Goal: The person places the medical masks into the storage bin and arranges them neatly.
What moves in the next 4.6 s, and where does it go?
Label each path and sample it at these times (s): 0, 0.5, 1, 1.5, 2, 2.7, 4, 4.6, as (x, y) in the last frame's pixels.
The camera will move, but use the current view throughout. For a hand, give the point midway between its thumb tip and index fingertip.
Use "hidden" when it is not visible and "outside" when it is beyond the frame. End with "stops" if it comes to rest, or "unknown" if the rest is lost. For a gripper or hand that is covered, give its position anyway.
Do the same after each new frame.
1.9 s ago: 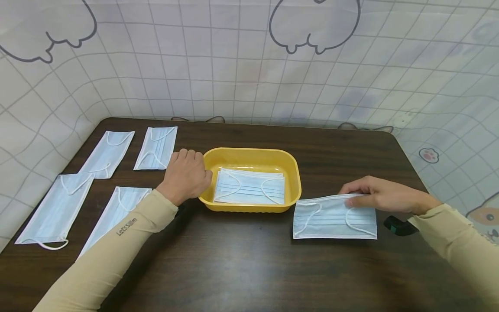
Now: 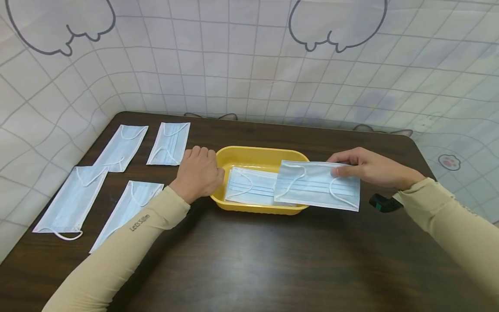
light blue medical mask: (317, 185) (310, 181) (302, 178) (296, 175) (291, 172) (282, 172) (267, 180) (264, 187)
right hand: (323, 172) (315, 169) (307, 166) (302, 163) (296, 161) (287, 161) (272, 166) (269, 163)

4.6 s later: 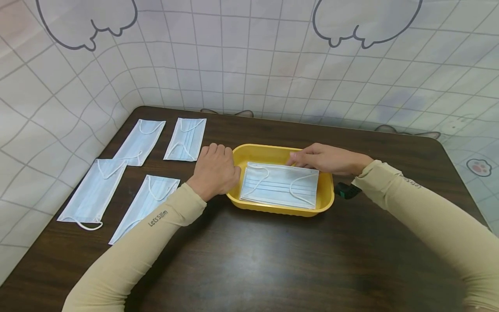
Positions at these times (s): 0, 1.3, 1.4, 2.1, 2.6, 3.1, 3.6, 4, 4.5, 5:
right hand: (286, 163) (306, 157) (308, 155) (319, 153) (314, 158) (315, 163) (321, 168) (322, 171) stops

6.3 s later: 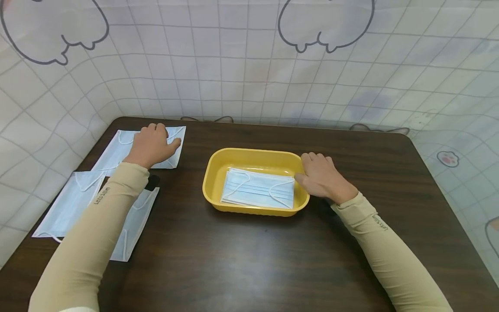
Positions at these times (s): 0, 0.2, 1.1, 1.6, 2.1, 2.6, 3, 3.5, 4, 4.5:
left hand: (174, 140) (166, 137) (154, 139) (156, 144) (157, 148) (158, 148) (157, 145) (155, 144) (154, 144) (159, 141)

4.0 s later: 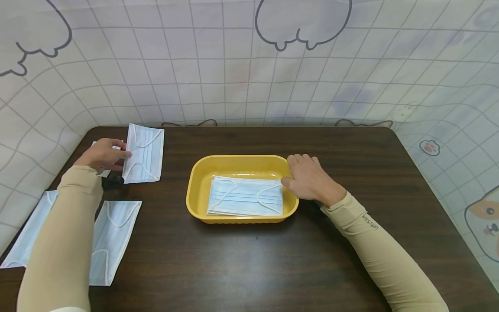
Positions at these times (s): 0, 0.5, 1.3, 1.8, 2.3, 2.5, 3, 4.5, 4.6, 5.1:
light blue medical mask: (144, 153) (147, 152) (153, 150) (154, 147) (153, 144) (154, 143) (160, 140) (199, 133) (204, 135) (219, 143)
left hand: (133, 153) (138, 149) (144, 147) (146, 143) (146, 139) (148, 137) (153, 135) (189, 124) (193, 125) (209, 133)

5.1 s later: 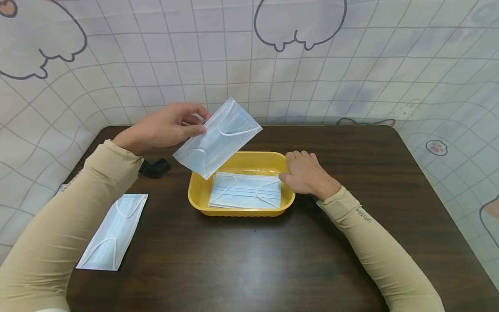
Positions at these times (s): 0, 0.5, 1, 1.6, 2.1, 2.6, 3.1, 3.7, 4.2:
light blue medical mask: (218, 139) (224, 146) (230, 153) (234, 163) (237, 175) (240, 186) (243, 191) stops
left hand: (209, 130) (217, 136) (224, 142) (230, 151) (237, 160) (243, 169) (247, 175) (249, 171) (234, 160)

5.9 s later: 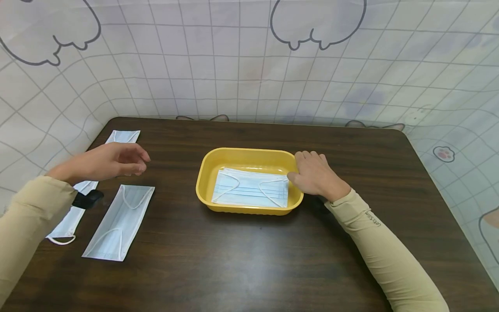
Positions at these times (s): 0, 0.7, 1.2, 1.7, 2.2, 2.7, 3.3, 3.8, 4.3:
light blue medical mask: (120, 221) (120, 221) (121, 220) (125, 223) (132, 220) (149, 215) (153, 211) stops
left hand: (151, 165) (154, 186) (157, 189) (156, 190) (152, 188) (154, 185) (154, 181) (154, 186) (149, 186)

